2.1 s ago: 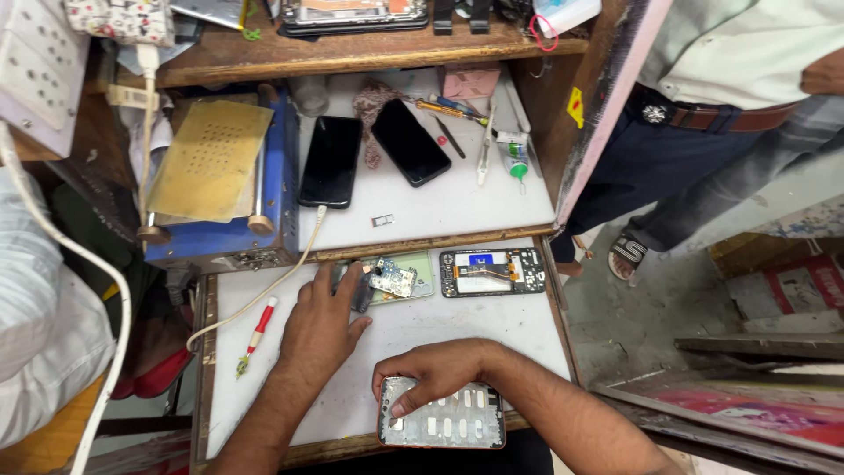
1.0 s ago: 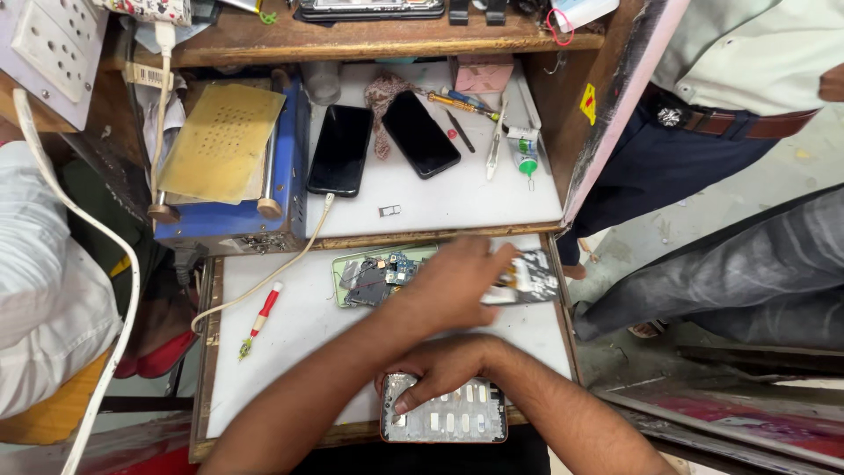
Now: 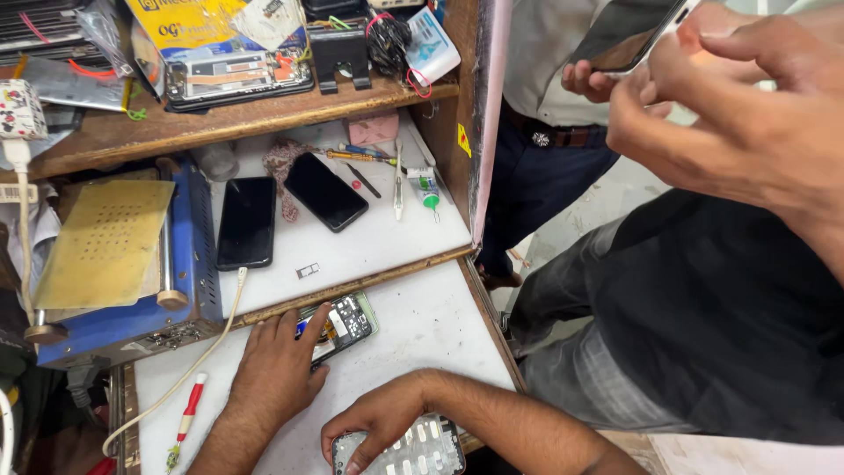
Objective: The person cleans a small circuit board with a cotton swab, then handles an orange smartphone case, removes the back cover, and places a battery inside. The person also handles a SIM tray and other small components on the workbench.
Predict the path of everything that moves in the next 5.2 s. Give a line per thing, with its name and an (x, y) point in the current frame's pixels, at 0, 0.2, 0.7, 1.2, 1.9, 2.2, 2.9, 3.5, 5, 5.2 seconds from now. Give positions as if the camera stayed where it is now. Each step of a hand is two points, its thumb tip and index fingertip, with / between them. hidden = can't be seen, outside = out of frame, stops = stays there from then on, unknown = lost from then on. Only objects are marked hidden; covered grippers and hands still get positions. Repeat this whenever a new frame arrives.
orange phone housing with metal inner frame: (401, 451) (402, 447) (400, 440) (396, 440) (394, 434) (395, 427) (336, 354) (305, 347) (283, 380) (278, 380)
black phone chassis with battery: (328, 329) (329, 335) (337, 341) (341, 337) (419, 230) (421, 215) (402, 230) stops
green phone back cover with circuit boards: (367, 311) (369, 315) (376, 327) (378, 322) (452, 223) (455, 209) (445, 221) stops
left hand: (324, 374)/(325, 299) (322, 379)/(325, 303) (330, 383)/(336, 311) (328, 380)/(345, 308) (408, 261)/(423, 206) (417, 245)/(425, 184) (310, 375)/(303, 342) (258, 369)/(244, 363) (228, 365)/(213, 355) (225, 365)/(207, 355)
right hand: outside/(333, 468) outside/(332, 468) (354, 466)/(326, 462) (352, 468)/(334, 462) (351, 463)/(333, 457) (349, 449)/(331, 439) (357, 317)/(350, 300) (357, 334)/(356, 321) (366, 337)/(340, 340) (359, 341)/(338, 339)

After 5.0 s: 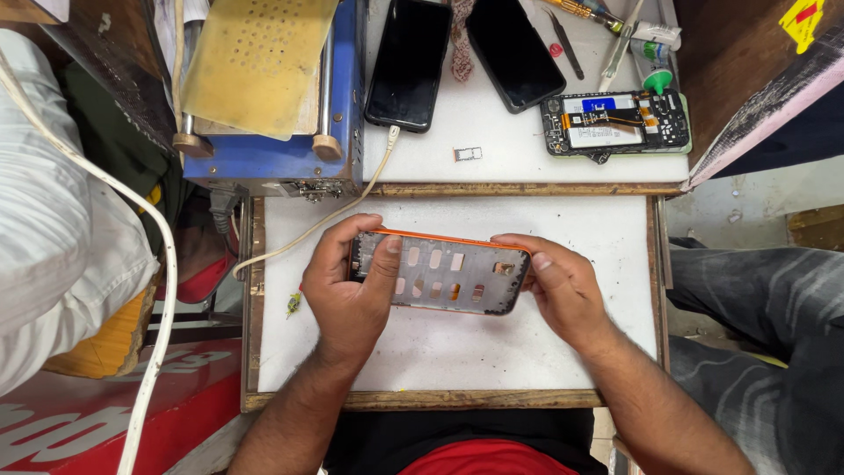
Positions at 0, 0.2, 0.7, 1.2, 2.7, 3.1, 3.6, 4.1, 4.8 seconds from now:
orange phone housing with metal inner frame: (439, 273) (435, 271) (434, 272) (437, 275) (498, 291) (483, 275) (484, 277) (488, 280) (493, 331)
left hand: (394, 241)/(377, 222) (390, 240)/(371, 220) (393, 241)/(377, 221) (397, 245)/(388, 227) (465, 290)/(476, 292) (452, 259)/(469, 256) (471, 235)/(467, 236) (474, 258)/(472, 256) (475, 346)/(479, 317)
right hand: (537, 256)/(499, 243) (529, 257)/(499, 242) (524, 259)/(496, 245) (527, 259)/(495, 248) (530, 262)/(509, 281) (521, 266)/(496, 263) (525, 264)/(503, 239) (528, 275)/(514, 258) (525, 335)/(513, 305)

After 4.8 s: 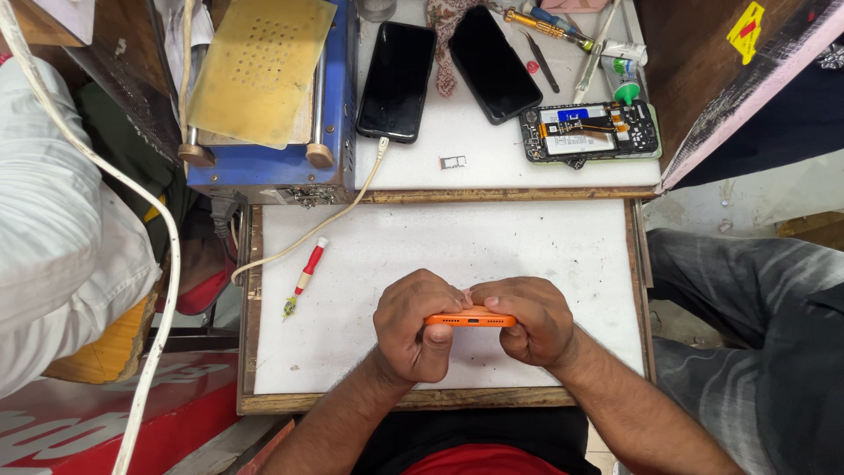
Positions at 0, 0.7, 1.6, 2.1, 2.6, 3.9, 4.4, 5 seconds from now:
orange phone housing with metal inner frame: (470, 319) (493, 258) (459, 319) (464, 302) stops
left hand: (449, 330)/(457, 308) (449, 315)/(465, 275) (466, 280)/(459, 254) (269, 224)/(255, 212) (281, 211)/(272, 211) (430, 301)/(427, 294) stops
right hand: (500, 324)/(488, 297) (544, 220)/(521, 207) (473, 292)/(458, 254) (479, 265)/(472, 253) (490, 257)/(480, 259) (486, 256)/(475, 239) stops

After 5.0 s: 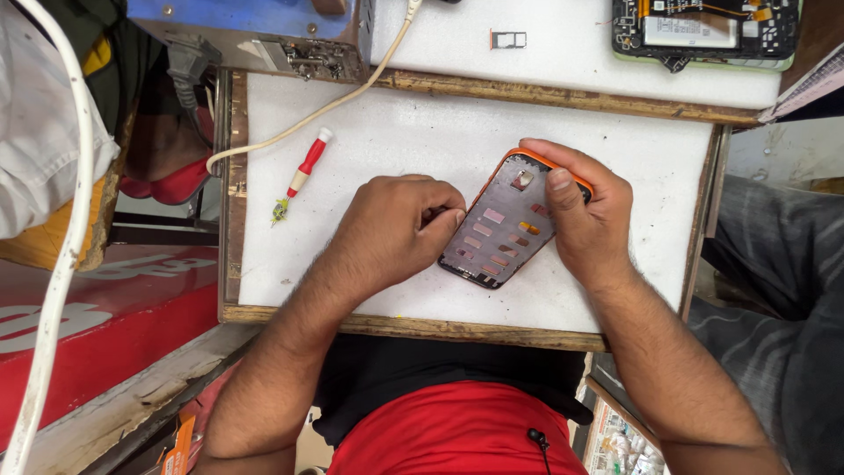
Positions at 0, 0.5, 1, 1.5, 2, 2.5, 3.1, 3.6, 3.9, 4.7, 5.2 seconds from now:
orange phone housing with metal inner frame: (510, 219) (522, 218) (525, 215) (540, 226) (559, 232) (581, 203) (564, 207) (559, 213) (553, 216) (505, 221) (494, 215)
left hand: (459, 214)/(459, 215) (399, 193)/(396, 179) (442, 258)/(448, 210) (474, 280)/(492, 232) (482, 303)/(497, 257) (504, 285)/(521, 249) (531, 278)/(546, 254) (528, 275)/(534, 264) (527, 281)/(540, 259) (494, 289)/(451, 184) (480, 263)/(451, 179)
right hand: (551, 174)/(528, 150) (595, 142)/(553, 130) (606, 139)/(560, 128) (618, 137)/(557, 122) (680, 146)/(580, 121) (719, 157)/(607, 126) (672, 160)/(573, 131) (657, 161)/(558, 141) (667, 169)/(557, 139) (599, 192)/(551, 162) (570, 195)/(533, 172)

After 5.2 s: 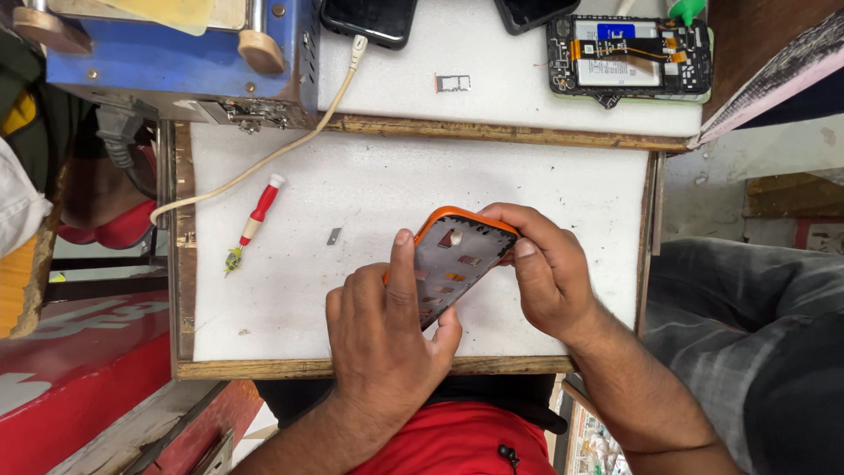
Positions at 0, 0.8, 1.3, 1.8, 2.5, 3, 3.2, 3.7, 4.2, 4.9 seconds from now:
orange phone housing with metal inner frame: (451, 264) (460, 293) (479, 351) (494, 337) (465, 311) (475, 419) (478, 384) (496, 404) (502, 408) (521, 412)
left hand: (444, 308)/(401, 239) (487, 354)/(408, 246) (476, 399)/(490, 275) (530, 401)/(467, 258) (477, 337)/(449, 281) (478, 398)/(455, 393) (465, 363)/(455, 364) (487, 354)/(491, 361) (488, 363)/(488, 386) (534, 376)/(509, 381)
right hand: (523, 238)/(486, 216) (532, 260)/(480, 240) (535, 347)/(511, 300) (533, 353)/(523, 300) (526, 335)/(496, 318) (521, 376)/(489, 370) (546, 363)/(513, 343) (542, 349)/(514, 380) (547, 355)/(523, 389) (549, 382)/(519, 372)

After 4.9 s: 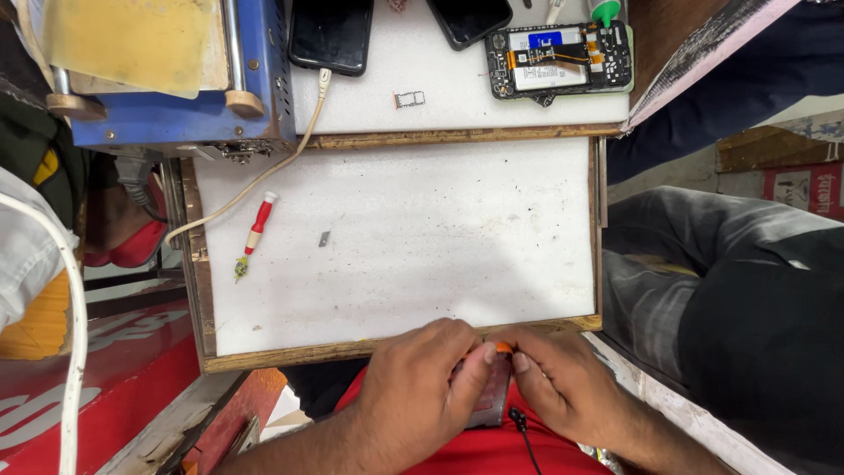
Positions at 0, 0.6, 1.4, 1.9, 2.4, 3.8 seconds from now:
orange phone housing with metal inner frame: (485, 383) (476, 388) (479, 309) (477, 241) (500, 259) (459, 248)
left hand: (490, 351)/(471, 357) (478, 352)/(466, 356) (467, 379)/(479, 362) (494, 357)/(494, 357) (502, 361)/(508, 364) (252, 163)/(237, 142)
right hand: (511, 354)/(487, 347) (511, 354)/(483, 342) (540, 379)/(532, 323) (540, 348)/(566, 276) (549, 342)/(575, 273) (498, 209)/(501, 187)

